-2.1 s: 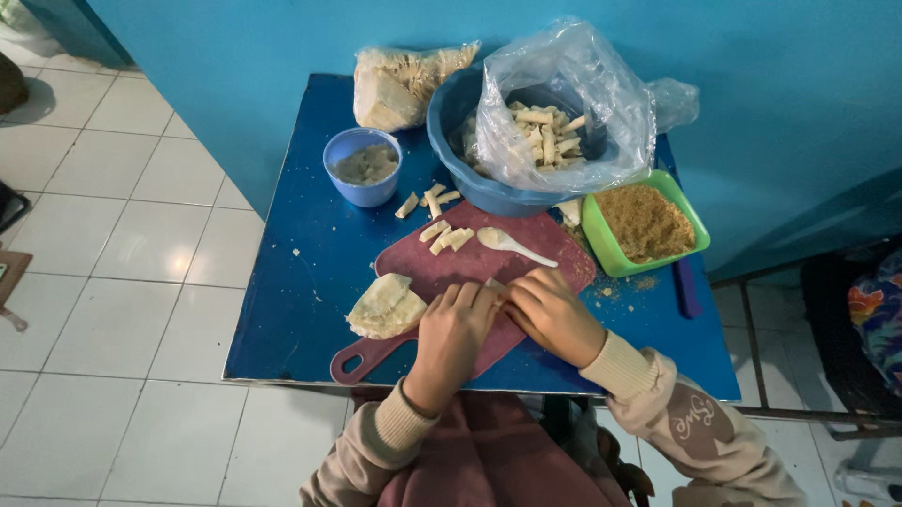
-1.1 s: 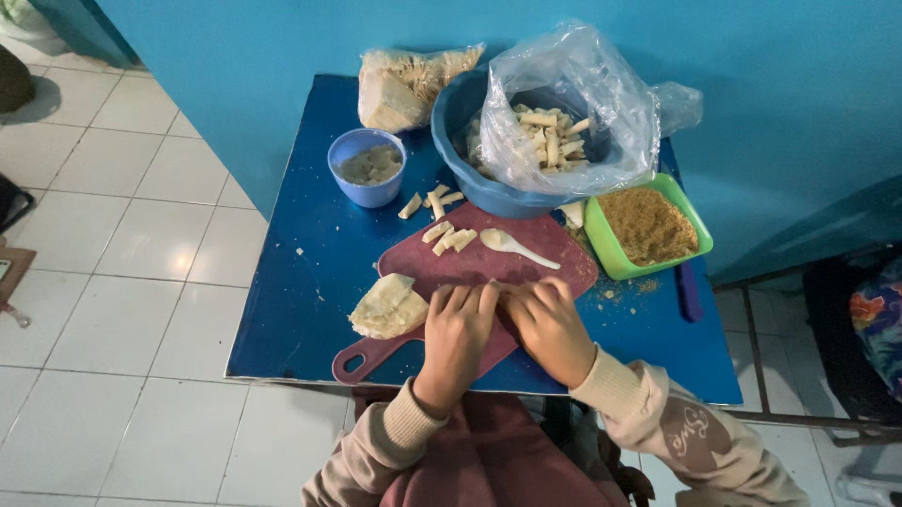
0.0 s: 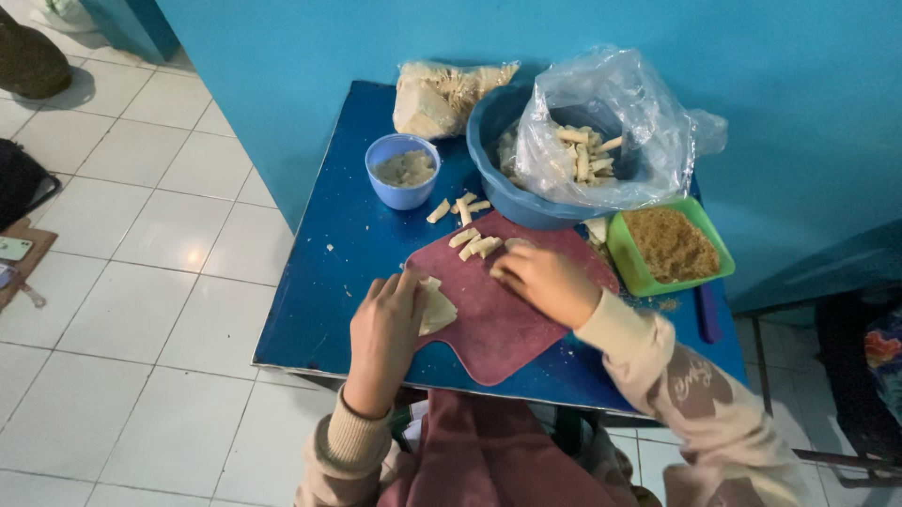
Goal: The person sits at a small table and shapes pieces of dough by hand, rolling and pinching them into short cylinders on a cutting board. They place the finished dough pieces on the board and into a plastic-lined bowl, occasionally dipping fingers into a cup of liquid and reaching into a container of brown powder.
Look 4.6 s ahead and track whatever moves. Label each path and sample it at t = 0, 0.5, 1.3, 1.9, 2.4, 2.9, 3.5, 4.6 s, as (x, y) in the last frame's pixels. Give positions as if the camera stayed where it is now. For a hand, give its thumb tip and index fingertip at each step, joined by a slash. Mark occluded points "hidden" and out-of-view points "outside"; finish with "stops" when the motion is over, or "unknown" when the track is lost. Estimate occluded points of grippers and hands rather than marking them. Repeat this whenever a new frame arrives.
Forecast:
white plastic spoon: (519, 246) (528, 253) (532, 286) (534, 282) (526, 283) (540, 258) stops
thin dough wrapper: hidden (470, 269) (516, 316) (514, 317) (513, 316) (515, 316) (511, 312) (506, 310)
left hand: (425, 295)/(419, 281) (461, 275)/(458, 264) (495, 341)/(505, 319) (492, 345)/(505, 321) (493, 343)/(503, 322) (493, 341)/(503, 321) (488, 339)/(498, 317) (482, 315)/(469, 315)
right hand: (496, 276)/(498, 266) (547, 269)/(544, 248) (555, 311)/(526, 291) (547, 309)/(528, 286) (542, 312)/(525, 286) (547, 288)/(546, 272) (587, 278)/(592, 275) (630, 242)/(634, 246)

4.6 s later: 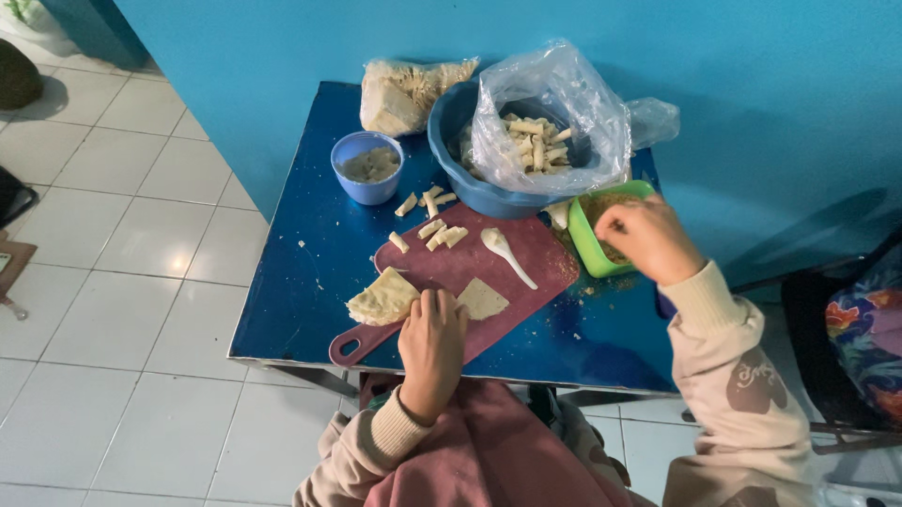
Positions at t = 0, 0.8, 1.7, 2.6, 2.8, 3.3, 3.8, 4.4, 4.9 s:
left hand: (460, 305)/(447, 305) (464, 307)/(452, 305) (476, 311)/(460, 287) (474, 314)/(472, 303) (477, 312)/(474, 302) (480, 310)/(472, 299) (468, 326)/(475, 310) (479, 307)/(470, 300) (474, 291)/(471, 290)
right hand: (598, 228)/(603, 231) (482, 307)/(480, 292) (481, 302)/(486, 292) (502, 303)/(507, 294) (500, 300)/(506, 292) (495, 306)/(492, 295) (493, 313)/(488, 300) (492, 308)/(488, 296) (488, 300)/(487, 290)

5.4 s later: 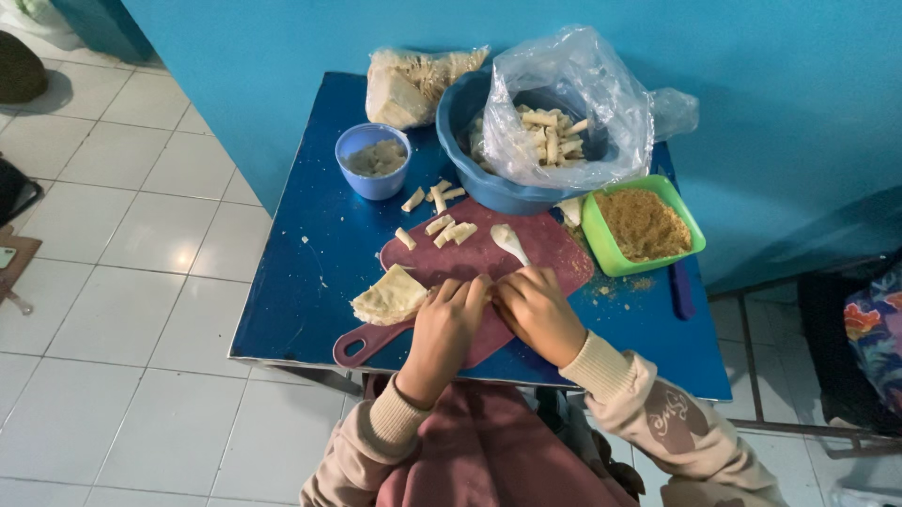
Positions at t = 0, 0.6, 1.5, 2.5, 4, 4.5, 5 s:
white plastic spoon: (510, 244) (510, 244) (510, 244) (510, 244) (511, 244) (501, 272) (508, 261)
thin dough wrapper: (492, 292) (483, 265) (469, 227) (458, 214) stops
thin dough wrapper: hidden hidden (418, 294) (409, 279) (466, 284) (486, 296) (485, 292)
left hand: (484, 300)/(485, 279) (477, 311)/(482, 278) (431, 305)/(426, 293) (413, 289)/(409, 287) (501, 298)/(496, 299) (478, 326)/(485, 303) (480, 327)/(487, 304)
right hand: (497, 303)/(492, 289) (505, 310)/(491, 280) (478, 237)/(476, 227) (443, 302)/(431, 284) (520, 258)/(528, 231) (521, 293)/(495, 276) (523, 287)/(501, 263)

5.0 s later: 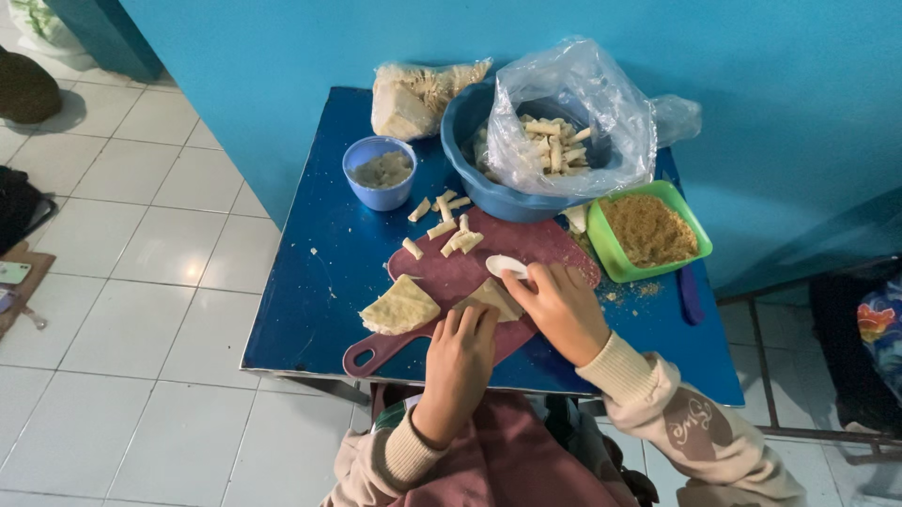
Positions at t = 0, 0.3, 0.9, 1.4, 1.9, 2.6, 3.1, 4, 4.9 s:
white plastic spoon: (514, 269) (504, 284) (530, 239) (522, 249) stops
left hand: (487, 335)/(494, 312) (488, 337)/(494, 310) (495, 336)/(501, 312) (474, 315)/(457, 301) (470, 307)/(463, 309) (474, 313)/(463, 294) (488, 322)/(467, 292) (495, 319)/(465, 286) (489, 311)/(486, 292)
right hand: (530, 294)/(507, 271) (509, 308)/(496, 286) (544, 265)/(540, 257) (628, 224)/(639, 219) (622, 248)/(624, 243) (586, 251)/(592, 256) (493, 315)/(492, 301) (501, 312)/(497, 301) (517, 307)/(523, 298)

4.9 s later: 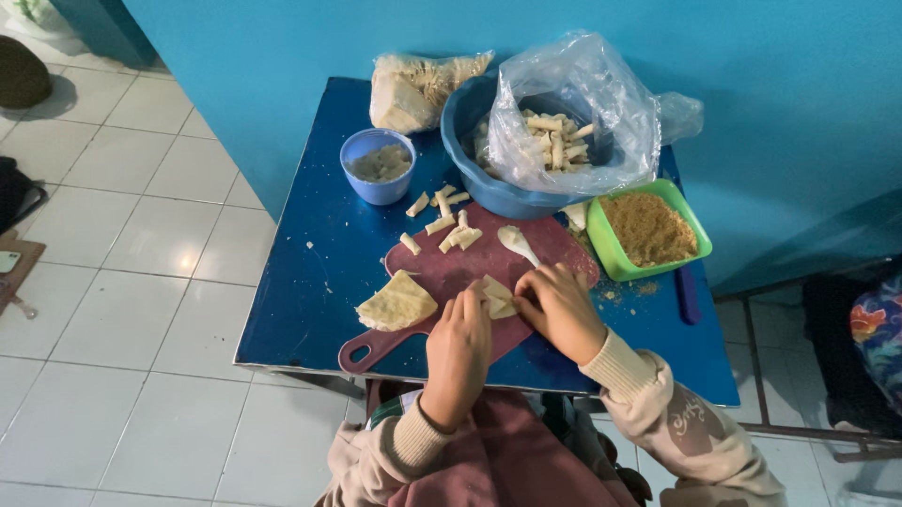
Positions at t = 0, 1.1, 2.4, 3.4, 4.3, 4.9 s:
thin dough wrapper: (495, 297) (489, 294) (494, 294) (473, 267) (463, 254) (463, 254)
left hand: (485, 308)/(483, 288) (480, 322)/(484, 311) (487, 302)/(487, 284) (428, 303)/(429, 275) (410, 291)/(415, 287) (406, 297)/(407, 290)
right hand: (513, 303)/(520, 294) (505, 312)/(500, 299) (500, 305)/(494, 288) (480, 268)/(474, 253) (448, 306)/(436, 289) (447, 304)/(436, 289)

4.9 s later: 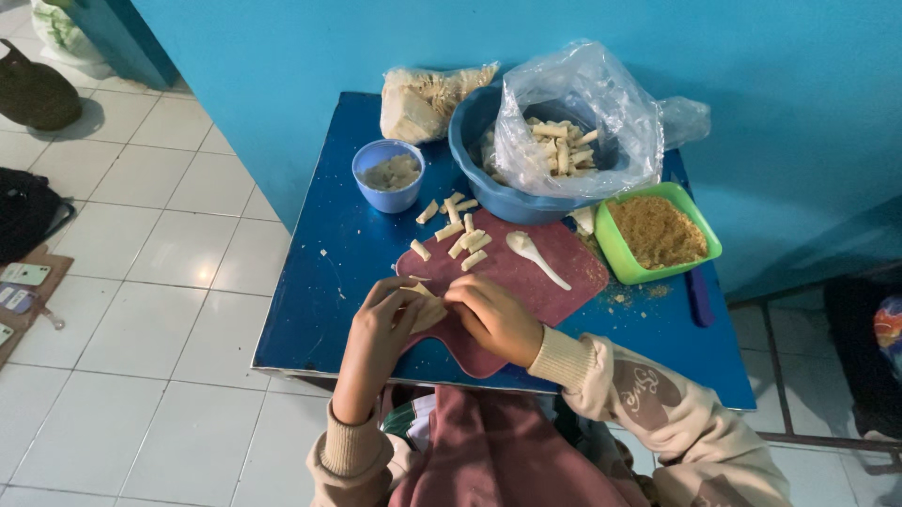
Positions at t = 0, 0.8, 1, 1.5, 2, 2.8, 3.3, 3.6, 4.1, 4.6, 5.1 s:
thin dough wrapper: (426, 306) (419, 296) (403, 295) (397, 290) (432, 278) (501, 290) stops
left hand: (418, 304)/(418, 296) (427, 318)/(421, 297) (389, 292)/(381, 277) (373, 284)/(391, 277) (423, 277)/(427, 261) (496, 325)/(508, 300) (474, 315)/(483, 279) (464, 322)/(474, 293) (472, 335)/(484, 317) stops
right hand: (458, 310)/(447, 295) (450, 326)/(432, 303) (452, 327)/(427, 305) (450, 325)/(424, 306) (438, 322)/(419, 305) (533, 268)/(537, 249) (542, 285)/(516, 267) (535, 286)/(511, 268) (538, 290)/(511, 270) (536, 286)/(515, 261) (521, 278)/(510, 262)

